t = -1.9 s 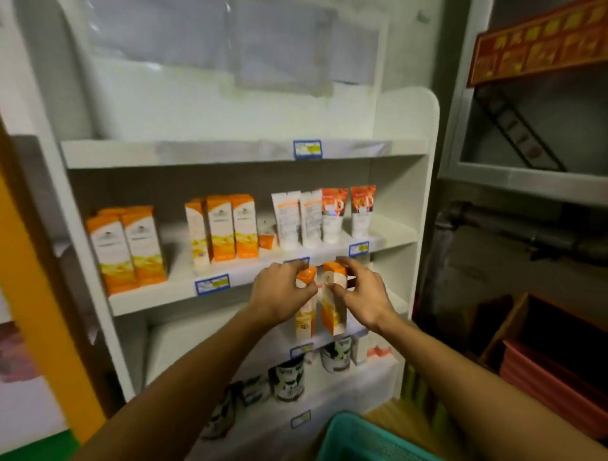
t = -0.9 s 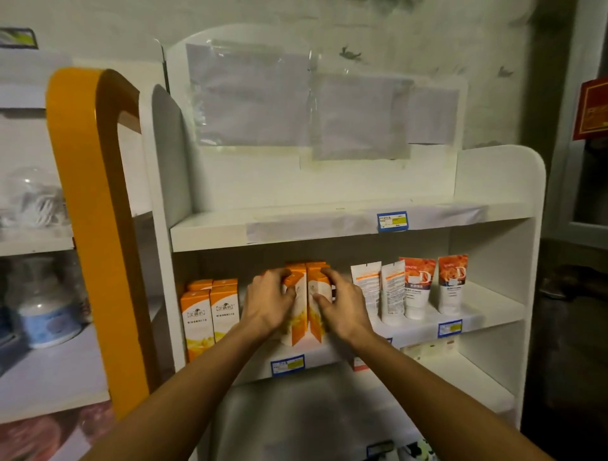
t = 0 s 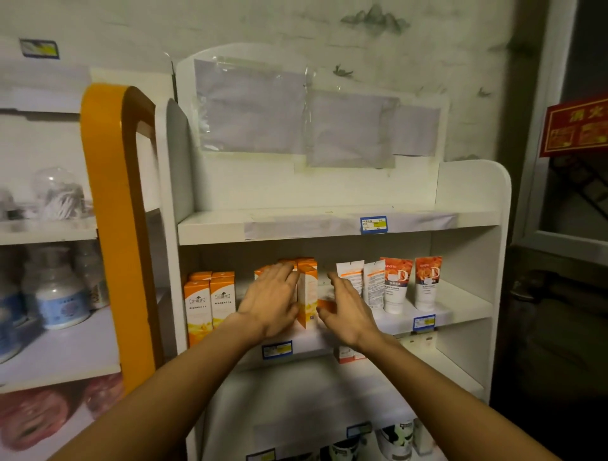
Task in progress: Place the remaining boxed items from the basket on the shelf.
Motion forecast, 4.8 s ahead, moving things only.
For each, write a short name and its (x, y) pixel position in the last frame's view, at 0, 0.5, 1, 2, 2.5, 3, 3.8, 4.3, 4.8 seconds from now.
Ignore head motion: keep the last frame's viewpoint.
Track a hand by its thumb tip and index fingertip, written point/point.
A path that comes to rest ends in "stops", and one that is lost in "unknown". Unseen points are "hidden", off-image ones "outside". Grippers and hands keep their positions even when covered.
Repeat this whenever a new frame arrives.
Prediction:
orange and white carton: (298, 300) (298, 300) (298, 300) (298, 300) (298, 300) (298, 300) (277, 301) (273, 300) (266, 303)
orange and white carton: (260, 274) (260, 274) (260, 274) (256, 297) (246, 295) (240, 297) stops
left hand: (301, 299)/(301, 265) (262, 316)/(261, 270) (240, 294)/(239, 255) (230, 296)/(219, 271) (229, 302)/(220, 272) (229, 301)/(219, 274) (230, 303)/(222, 270) (229, 303)/(222, 269) (229, 297)/(222, 272)
right hand: (316, 304)/(327, 271) (303, 325)/(311, 287) (283, 303)/(283, 268) (248, 274)/(256, 267) (245, 280)/(244, 263) (244, 280)/(241, 264) (274, 290)/(268, 259) (267, 288)/(262, 262) (267, 285)/(263, 260)

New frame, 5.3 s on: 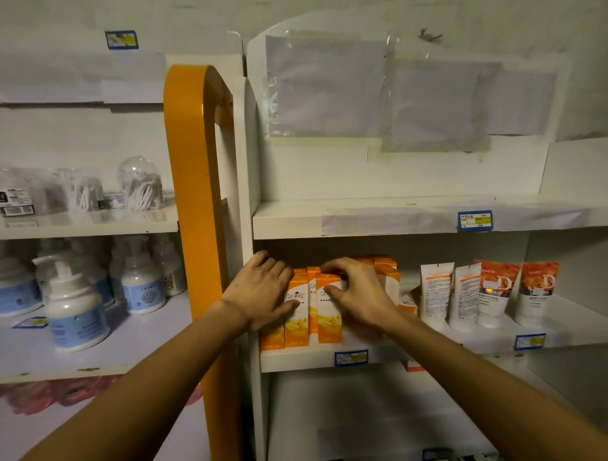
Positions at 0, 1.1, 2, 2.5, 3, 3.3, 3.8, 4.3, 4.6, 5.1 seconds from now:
orange and white carton: (365, 262) (365, 262) (365, 262) (365, 262) (380, 284) (385, 285) (375, 288) (381, 283) stops
orange and white carton: (384, 263) (384, 263) (384, 263) (384, 263) (384, 263) (384, 263) (384, 263) (361, 287) stops
left hand: (303, 299)/(293, 268) (322, 290)/(302, 261) (313, 297)/(309, 275) (318, 303)/(308, 272) (345, 294)/(326, 264) (344, 297)/(329, 257) (336, 295)/(319, 261) (346, 291)/(335, 253) (344, 297)/(337, 260) (345, 299)/(336, 261)
right hand: (324, 288)/(321, 262) (311, 333)/(319, 296) (318, 339)/(317, 307) (336, 286)/(340, 257) (359, 278)/(356, 256) (358, 276)/(350, 259) (339, 275)/(332, 259) (365, 269)/(355, 251) (355, 270)/(352, 260) (354, 264)/(354, 259)

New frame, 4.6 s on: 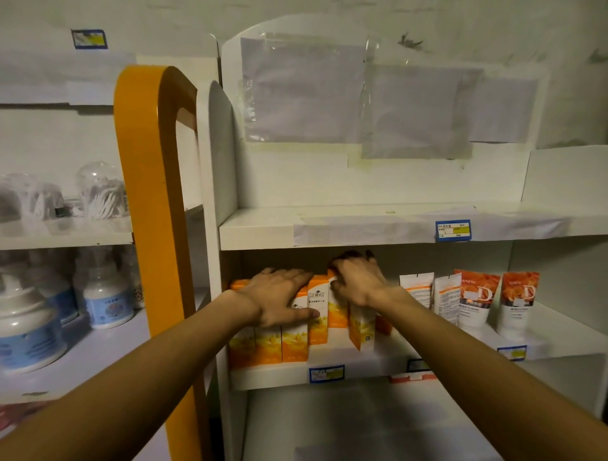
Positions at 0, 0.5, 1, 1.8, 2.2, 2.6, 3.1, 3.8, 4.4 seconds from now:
orange and white carton: (361, 319) (361, 319) (362, 323) (362, 323) (362, 320) (366, 322) (363, 322) (346, 324) (352, 319)
orange and white carton: (337, 300) (337, 299) (338, 305) (338, 310) (339, 309) (344, 312) (337, 314) (321, 320) (322, 319)
left hand: (318, 311)/(313, 270) (319, 313)/(313, 271) (317, 315)/(313, 272) (316, 317)/(312, 271) (316, 317)/(312, 271) (315, 318)/(313, 272) (312, 316)/(313, 274) (316, 316)/(313, 277) (335, 304)/(318, 274)
right hand: (332, 281)/(330, 269) (331, 274)/(331, 268) (330, 270)/(345, 279) (336, 286)/(338, 266) (341, 289)/(346, 270) (348, 292)/(350, 272) (341, 298)/(341, 275) (328, 303)/(330, 275) (350, 311)/(342, 278)

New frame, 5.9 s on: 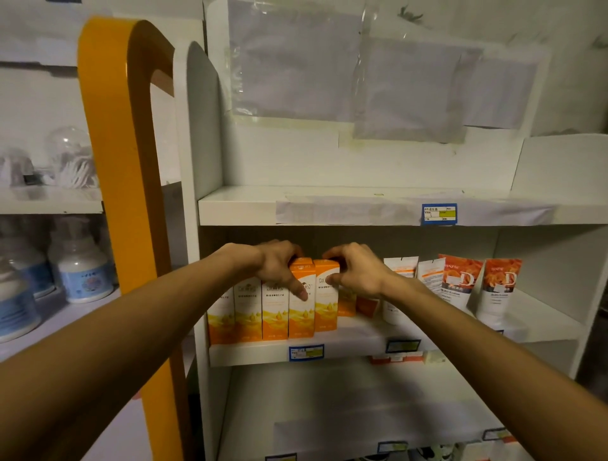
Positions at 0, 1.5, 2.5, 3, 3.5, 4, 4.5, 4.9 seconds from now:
orange and white carton: (347, 295) (346, 283) (350, 299) (329, 300) stops
orange and white carton: hidden hidden (360, 266) (360, 266) (353, 273) (349, 277) (349, 288) (347, 287)
left hand: (304, 297)/(303, 268) (327, 271)/(319, 265) (327, 301)/(324, 250) (331, 286)/(323, 259) (329, 289)/(324, 263) (326, 289)/(323, 262) (323, 291)/(321, 261) (348, 279)/(329, 249)
right hand: (327, 278)/(323, 252) (351, 269)/(348, 247) (353, 275)/(351, 254) (334, 277)/(338, 247) (356, 257)/(348, 237) (347, 265)/(342, 250) (346, 271)/(338, 253) (361, 269)/(358, 236)

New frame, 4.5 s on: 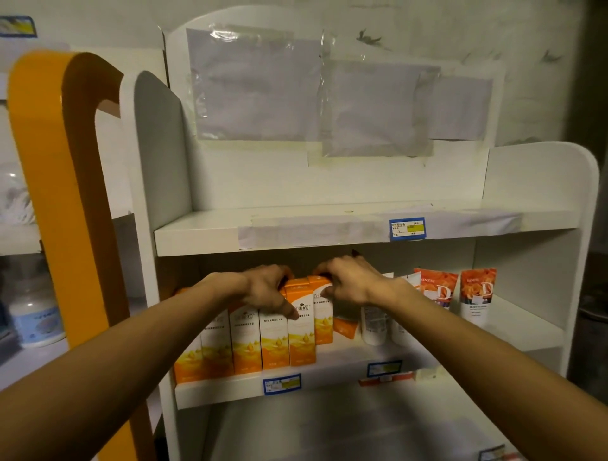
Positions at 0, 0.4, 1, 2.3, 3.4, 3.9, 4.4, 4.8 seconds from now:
orange and white carton: (346, 325) (346, 325) (346, 325) (346, 325) (354, 316) (355, 305) (355, 315) (347, 314)
left hand: (296, 316)/(294, 284) (320, 302)/(302, 270) (334, 293)/(318, 282) (331, 296)/(320, 277) (332, 298)/(319, 279) (337, 272)/(322, 278) (340, 287)/(320, 277) (338, 288)/(320, 275)
right hand: (320, 293)/(311, 275) (334, 290)/(331, 255) (362, 294)/(369, 283) (351, 314)/(348, 304) (348, 324)/(360, 313) (348, 330)/(369, 308) (344, 346)/(365, 316) (326, 352)/(350, 306)

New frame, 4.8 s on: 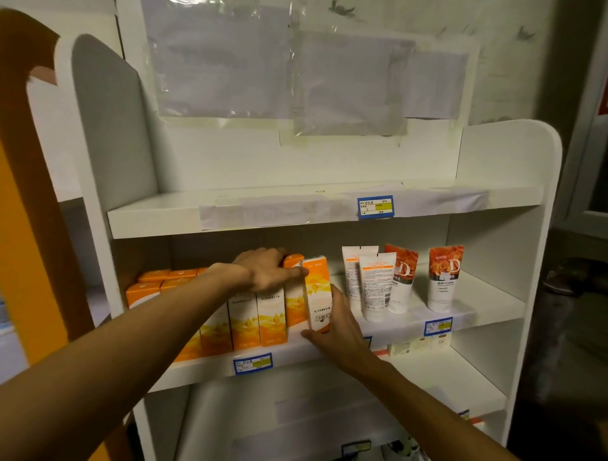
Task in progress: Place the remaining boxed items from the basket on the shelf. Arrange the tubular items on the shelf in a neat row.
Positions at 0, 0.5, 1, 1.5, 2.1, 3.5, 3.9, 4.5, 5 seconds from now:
orange and white carton: (318, 294) (309, 297) (326, 297) (303, 298) (296, 301) hidden hidden hidden hidden
left hand: (308, 268)/(291, 255) (307, 284)/(294, 260) (299, 301)/(295, 263) (302, 300)/(297, 264) (296, 303)/(290, 267) (336, 273)/(325, 234) (360, 261)/(356, 248) (358, 255)/(351, 254) (343, 259)/(339, 255)
right hand: (297, 331)/(322, 286) (296, 319)/(308, 291) (334, 320)/(339, 279) (309, 288)/(313, 252) (286, 312)/(289, 288) (376, 264)/(374, 239) (364, 268)/(380, 259) (394, 270)/(384, 245) (391, 263)/(380, 253)

